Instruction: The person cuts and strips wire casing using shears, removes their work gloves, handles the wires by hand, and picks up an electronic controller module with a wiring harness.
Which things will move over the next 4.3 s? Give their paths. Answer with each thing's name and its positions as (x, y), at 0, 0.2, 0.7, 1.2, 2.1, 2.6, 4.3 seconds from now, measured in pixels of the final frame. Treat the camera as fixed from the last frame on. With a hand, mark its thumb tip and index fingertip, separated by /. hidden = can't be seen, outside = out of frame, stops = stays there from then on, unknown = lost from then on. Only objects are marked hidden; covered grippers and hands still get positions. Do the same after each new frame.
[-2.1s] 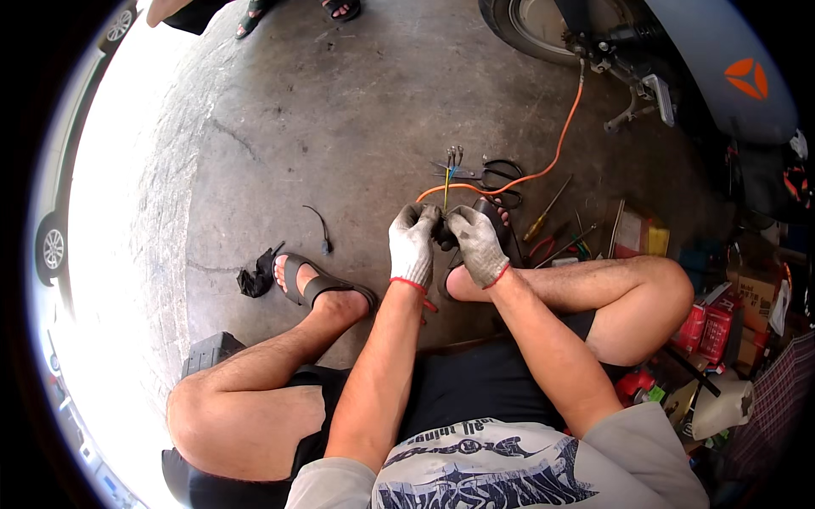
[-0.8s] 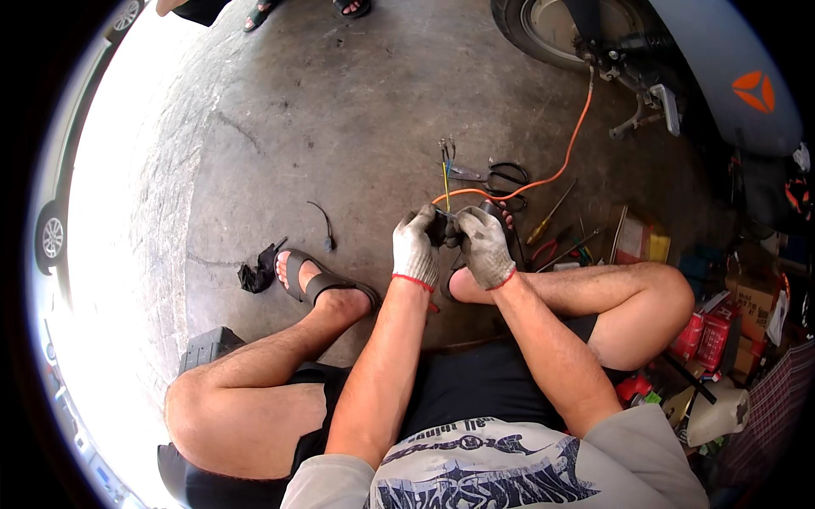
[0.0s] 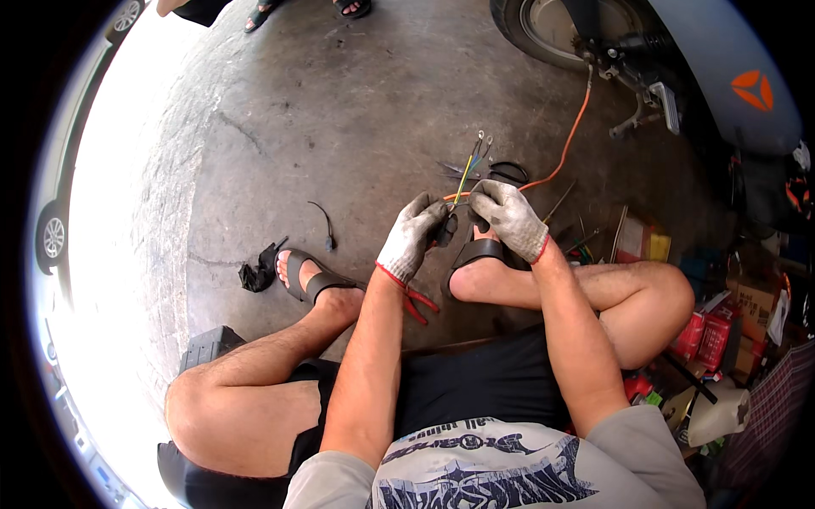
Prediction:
orange cable with colored wire ends: (466, 193) (464, 188) (485, 189) (484, 181) (506, 171) (509, 170) (512, 175)
large black-handled shears: (493, 173) (493, 173) (493, 173) (485, 169) (472, 253) (463, 219) (485, 218)
left hand: (444, 201)/(449, 212) (441, 197)/(444, 204) (428, 194)/(430, 199) (431, 189)/(431, 195) (442, 188)/(441, 185) (445, 192)/(441, 183) (431, 193)/(434, 192)
right hand: (474, 196)/(473, 207) (470, 202)/(468, 212) (503, 197)/(509, 188) (510, 191)/(516, 181) (481, 283)/(487, 274) (495, 234)/(511, 220) (498, 227)/(504, 228)

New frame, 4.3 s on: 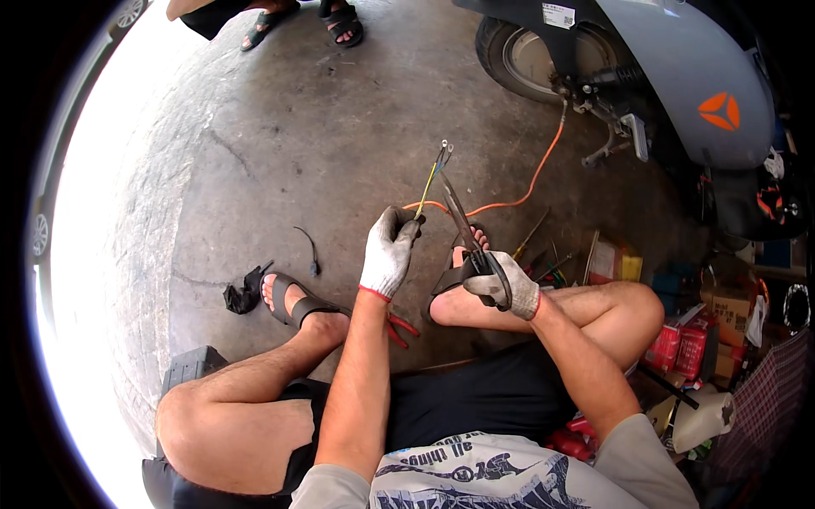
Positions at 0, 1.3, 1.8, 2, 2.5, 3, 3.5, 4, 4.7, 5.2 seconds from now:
orange cable with colored wire ends: (490, 206) (494, 205) (493, 204) (493, 204) (495, 207) (501, 216) (507, 210) (511, 221) (514, 211) (514, 212)
large black-handled shears: (471, 244) (448, 252) (452, 252) (455, 253) (455, 261) (456, 250) (458, 209) (507, 234) (497, 218) (500, 219)
left hand: (415, 223)/(418, 222) (434, 230)/(433, 225) (438, 231)/(435, 224) (438, 232)/(437, 224) (436, 228)/(435, 224) (416, 220)/(424, 221) (436, 228)/(443, 242) (454, 239)/(458, 235) (453, 236)/(453, 240) (451, 245)/(453, 238)
right hand: (476, 255)/(482, 256) (444, 280)/(457, 269) (451, 280)/(458, 269) (455, 275)/(461, 262) (447, 285)/(453, 279) (454, 296)/(448, 291) (460, 237)/(466, 212) (467, 230)/(469, 224) stops

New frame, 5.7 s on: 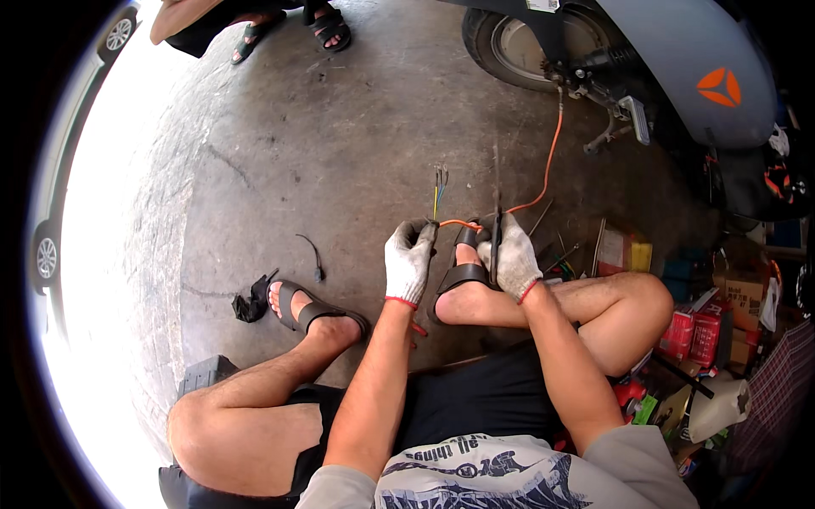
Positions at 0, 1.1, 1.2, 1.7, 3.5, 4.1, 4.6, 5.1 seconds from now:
orange cable with colored wire ends: (514, 209) (470, 198) (467, 209) (495, 157) (509, 209) stops
large black-handled shears: (495, 223) (404, 247) (427, 258) (303, 211) (473, 232) stops
left hand: (429, 227)/(429, 226) (397, 191)/(403, 195) (375, 189)/(375, 192) (374, 209)/(374, 213) (432, 215)/(432, 216) (445, 225)/(445, 227) (443, 230)/(443, 229) (444, 219)/(442, 224)
right hand: (481, 238)/(489, 227) (422, 291)/(432, 294) (410, 295)/(418, 296) (320, 285)/(338, 274) (483, 253)/(496, 238) stops

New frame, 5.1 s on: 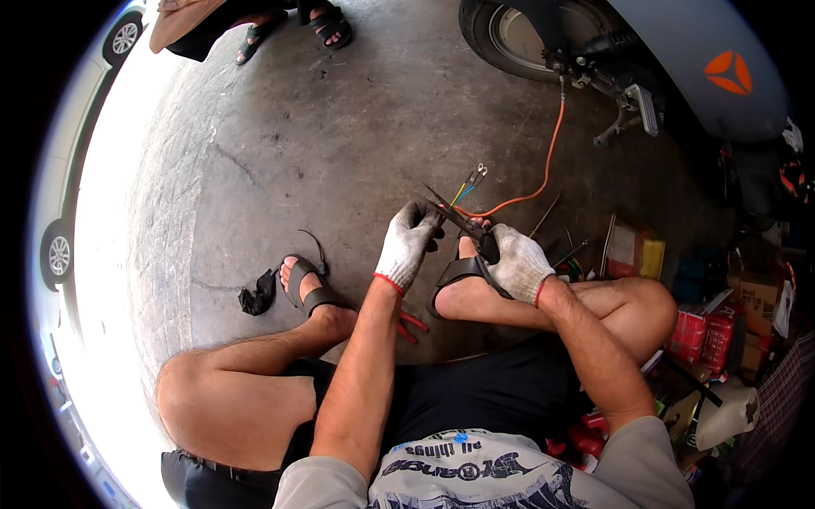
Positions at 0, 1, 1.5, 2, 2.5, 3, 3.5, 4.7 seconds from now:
large black-handled shears: (472, 230) (471, 235) (472, 231) (476, 242) (477, 244) (477, 244) (479, 246) (489, 200)
left hand: (441, 212)/(440, 218) (437, 212)/(435, 211) (441, 215)/(437, 212) (444, 209)/(444, 211) (450, 212)/(449, 217) (449, 217)/(448, 222) (447, 220)/(446, 225) (468, 235)/(464, 229)
right hand: (481, 248)/(492, 230) (479, 249)/(483, 231) (479, 248)/(489, 235) (476, 258)/(478, 253) (480, 241)/(478, 254) (481, 251)/(486, 265) (485, 269)/(482, 266) (481, 225)/(491, 209)

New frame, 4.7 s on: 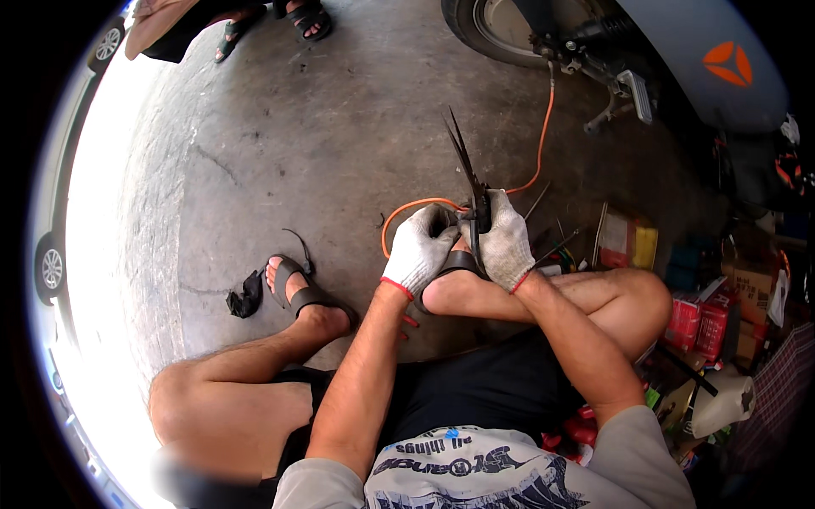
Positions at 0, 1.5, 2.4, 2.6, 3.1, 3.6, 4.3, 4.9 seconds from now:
orange cable with colored wire ends: (507, 192) (451, 209) (496, 196) stops
large black-handled shears: (475, 193) (509, 208) (470, 232) (467, 231) stops
left hand: (454, 230)/(450, 223) (444, 229)/(443, 224) (427, 212)/(428, 212) (428, 214)/(429, 215) (428, 218)/(428, 216) (429, 217)/(429, 217) (430, 212)/(427, 210) (426, 213)/(425, 208)
right hand: (467, 219)/(478, 202) (492, 204)/(505, 196) (479, 256)/(495, 243) (476, 249)/(491, 243) (477, 248)/(486, 238) (476, 248)/(489, 241) (472, 254)/(484, 233) (471, 253)/(484, 234)

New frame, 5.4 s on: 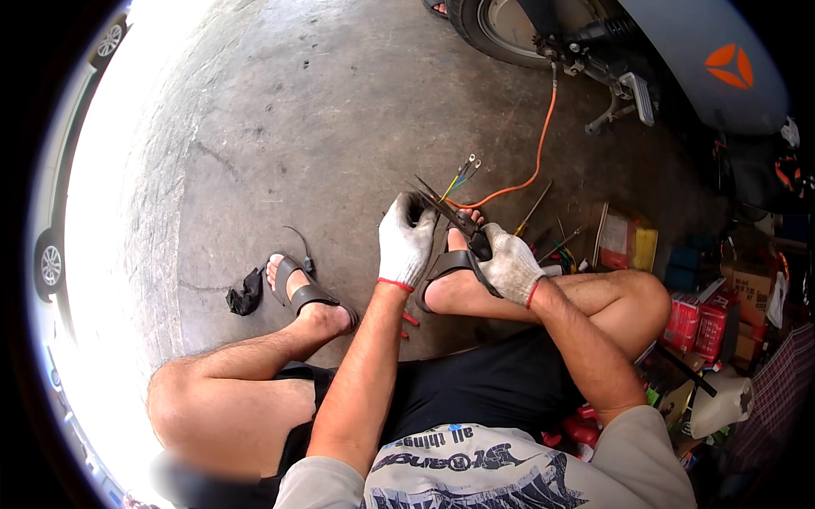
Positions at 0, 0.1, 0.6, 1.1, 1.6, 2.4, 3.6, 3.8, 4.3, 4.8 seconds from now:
large black-handled shears: (466, 228) (466, 227) (464, 226) (468, 236) (472, 243) (488, 225) (466, 229) stops
left hand: (429, 209)/(425, 207) (429, 208)/(424, 206) (426, 209)/(428, 206) (430, 207)/(430, 208) (433, 212)/(435, 214) (434, 229)/(432, 232) (437, 221)/(435, 217) (437, 221)/(435, 217) (435, 216)/(434, 214) (435, 210)/(439, 209)
right hand: (473, 248)/(484, 242) (472, 248)/(482, 241) (470, 245)/(481, 232) (471, 249)/(474, 250) (477, 252)/(481, 263) (493, 267)/(488, 264) (475, 251)/(484, 239) (478, 243)/(480, 235) stops

